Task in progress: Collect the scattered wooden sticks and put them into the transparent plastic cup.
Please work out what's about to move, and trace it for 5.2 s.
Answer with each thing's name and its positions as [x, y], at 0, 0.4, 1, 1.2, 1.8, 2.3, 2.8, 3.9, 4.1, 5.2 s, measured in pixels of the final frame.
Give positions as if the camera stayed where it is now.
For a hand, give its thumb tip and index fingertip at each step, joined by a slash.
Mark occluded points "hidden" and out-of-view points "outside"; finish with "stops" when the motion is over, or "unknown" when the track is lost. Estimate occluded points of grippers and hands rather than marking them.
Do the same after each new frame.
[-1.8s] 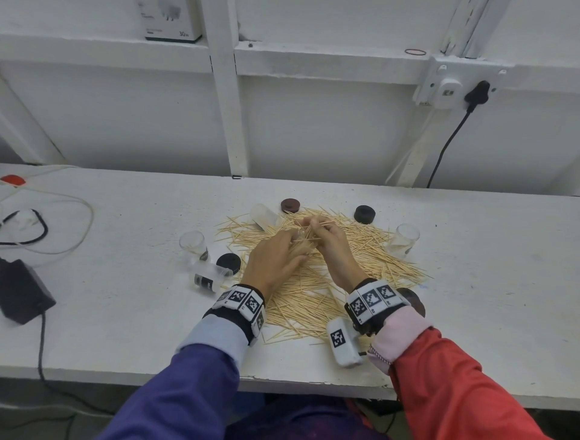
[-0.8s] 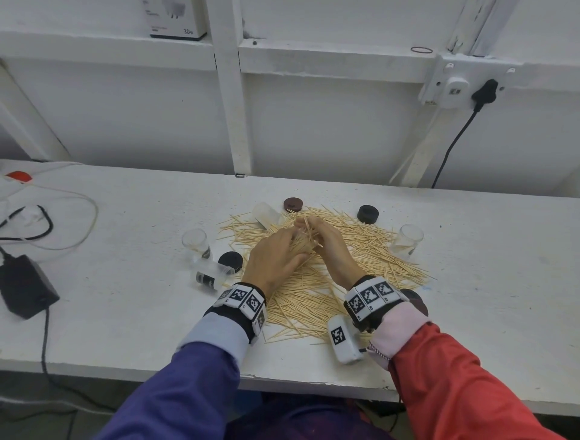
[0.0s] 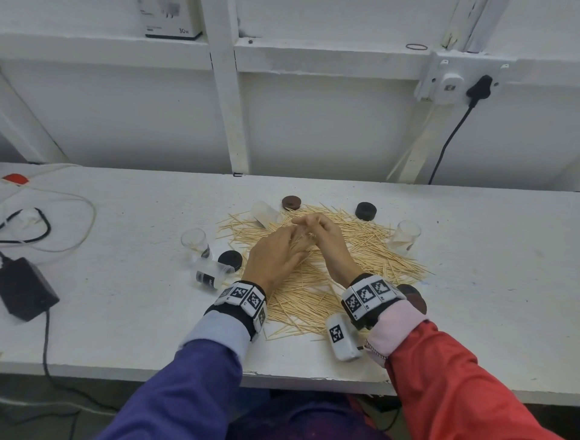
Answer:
right hand: [306, 216]/[299, 223] [311, 209]/[305, 214] [317, 206]/[306, 209] [315, 213]/[306, 210] [309, 227]/[298, 216] [321, 235]/[318, 230] [320, 226]/[307, 222] [317, 226]/[319, 225] [310, 227]/[312, 225] [335, 252]/[334, 256]

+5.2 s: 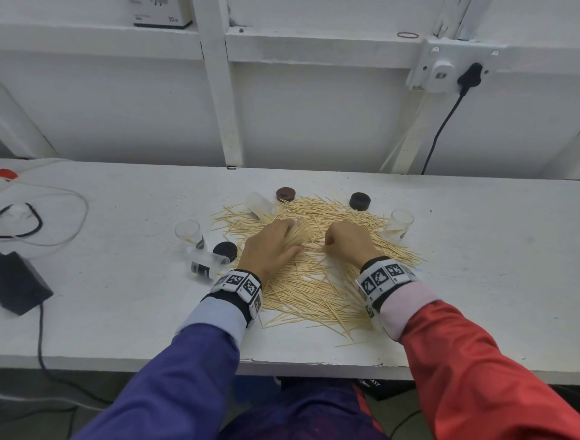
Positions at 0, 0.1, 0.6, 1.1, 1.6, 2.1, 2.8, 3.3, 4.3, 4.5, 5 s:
bunch of wooden sticks: [324, 244] [327, 242] [322, 206] [314, 207] [304, 228] [304, 229] [301, 226] [302, 238] hidden hidden hidden
left hand: [303, 244]/[293, 224] [303, 245]/[293, 223] [303, 245]/[293, 223] [306, 245]/[297, 224] [306, 244]/[297, 221] [300, 243]/[294, 220] [299, 243]/[289, 208] [292, 251]/[294, 215] [296, 245]/[293, 219] stops
right hand: [329, 241]/[328, 245] [331, 241]/[330, 245] [324, 205]/[323, 207] [315, 206]/[312, 209] [315, 208]/[309, 207] [309, 227]/[313, 224] [303, 234]/[308, 216] [307, 249]/[310, 229] [328, 254]/[323, 244] [331, 255]/[326, 241] [345, 243]/[337, 244]

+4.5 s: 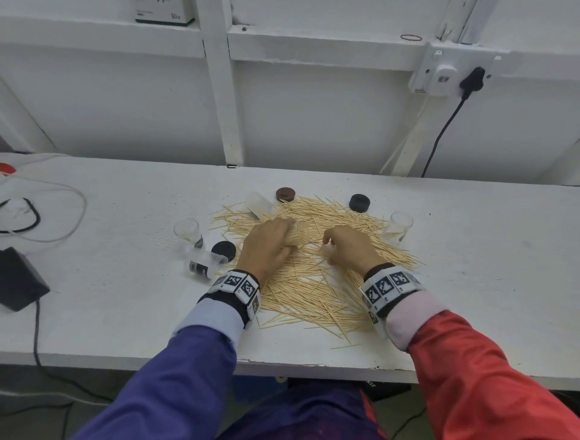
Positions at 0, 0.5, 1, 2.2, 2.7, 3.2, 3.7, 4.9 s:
transparent plastic cup: [294, 233] [293, 233] [294, 235] [291, 232] [288, 229] [288, 228] [284, 226] [291, 234]
bunch of wooden sticks: [325, 248] [333, 246] [328, 229] [298, 229] hidden hidden hidden hidden
bunch of wooden sticks: hidden hidden hidden hidden [313, 248] [314, 249] [319, 239] [299, 226]
left hand: [294, 246]/[291, 221] [295, 246]/[291, 221] [297, 246]/[292, 220] [295, 242]/[289, 218] [289, 241]/[284, 216] [289, 241]/[283, 215] [287, 236]/[278, 214] [295, 244]/[288, 218]
right hand: [329, 257]/[325, 242] [344, 245]/[335, 246] [325, 226]/[326, 221] [319, 214]/[311, 208] [319, 250]/[311, 240] [322, 247]/[324, 253] [323, 241]/[326, 239] [299, 227]/[305, 230]

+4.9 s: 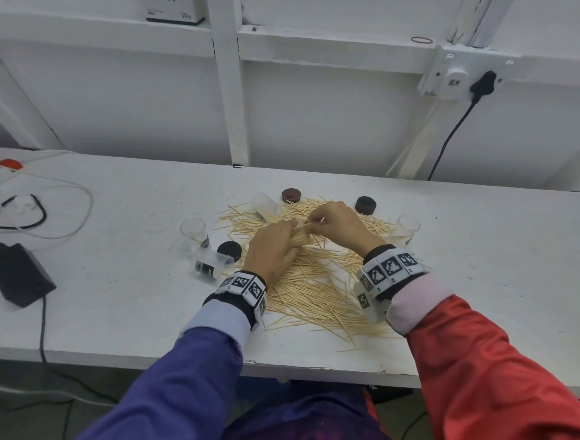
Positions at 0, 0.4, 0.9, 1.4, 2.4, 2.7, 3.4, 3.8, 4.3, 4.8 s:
transparent plastic cup: [297, 236] [298, 234] [299, 233] [300, 233] [296, 231] [296, 231] [289, 226] [292, 230] [295, 233] [297, 236]
bunch of wooden sticks: hidden hidden hidden hidden [314, 257] [313, 256] [330, 238] [325, 235] [319, 234] [306, 234]
left hand: [301, 245]/[294, 220] [303, 243]/[294, 218] [304, 244]/[294, 219] [306, 244]/[296, 222] [300, 242]/[292, 219] [300, 243]/[292, 219] [292, 238]/[284, 215] [293, 240]/[287, 217] [295, 243]/[292, 219] [297, 247]/[294, 222]
right hand: [305, 228]/[311, 232] [314, 236]/[315, 222] [310, 232]/[307, 223] [307, 224]/[304, 215] [310, 259]/[319, 246] [309, 257]/[317, 253] [330, 241]/[335, 249] [324, 235]/[328, 243] [324, 233]/[324, 235] [312, 230]/[309, 226]

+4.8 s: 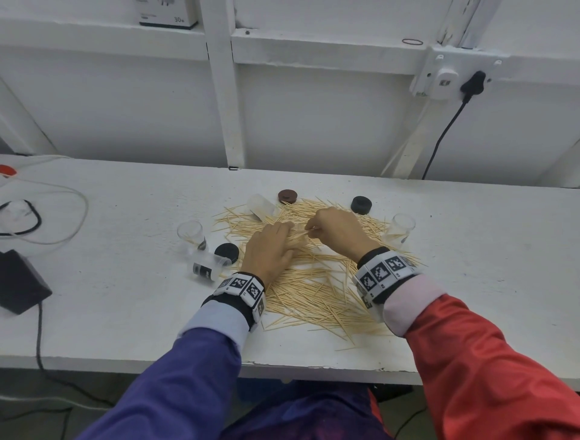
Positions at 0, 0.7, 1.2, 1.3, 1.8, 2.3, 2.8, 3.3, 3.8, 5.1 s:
right hand: [308, 230]/[306, 227] [305, 237]/[303, 229] [310, 230]/[311, 226] [312, 226]/[312, 224] [309, 230]/[307, 221] [311, 221]/[304, 217] [322, 245]/[308, 213] [317, 252]/[301, 220] [319, 249]/[301, 214] [317, 245]/[301, 215]

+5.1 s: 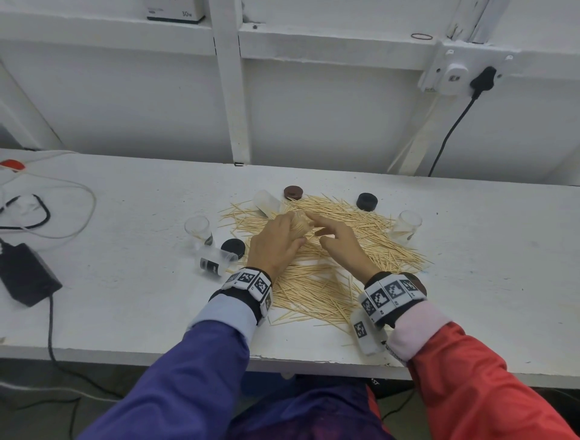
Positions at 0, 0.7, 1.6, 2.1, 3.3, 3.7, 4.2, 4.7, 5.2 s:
transparent plastic cup: [298, 225] [297, 225] [297, 229] [297, 230] [299, 237] [301, 240] [306, 244] stops
bunch of wooden sticks: hidden hidden [313, 253] [307, 250] [328, 238] [324, 237] [316, 236] stops
left hand: [305, 236]/[291, 213] [302, 237]/[289, 213] [300, 241]/[291, 216] [300, 241]/[292, 217] [300, 243]/[296, 221] [305, 249]/[303, 223] [311, 253]/[310, 227] [311, 246]/[306, 220] [313, 248]/[308, 222]
right hand: [323, 241]/[307, 211] [322, 234]/[315, 215] [316, 250]/[318, 251] [314, 246]/[318, 253] [334, 244]/[334, 246] [333, 239]/[333, 242] [319, 239]/[322, 242] [325, 238]/[318, 231] [325, 236]/[319, 230]

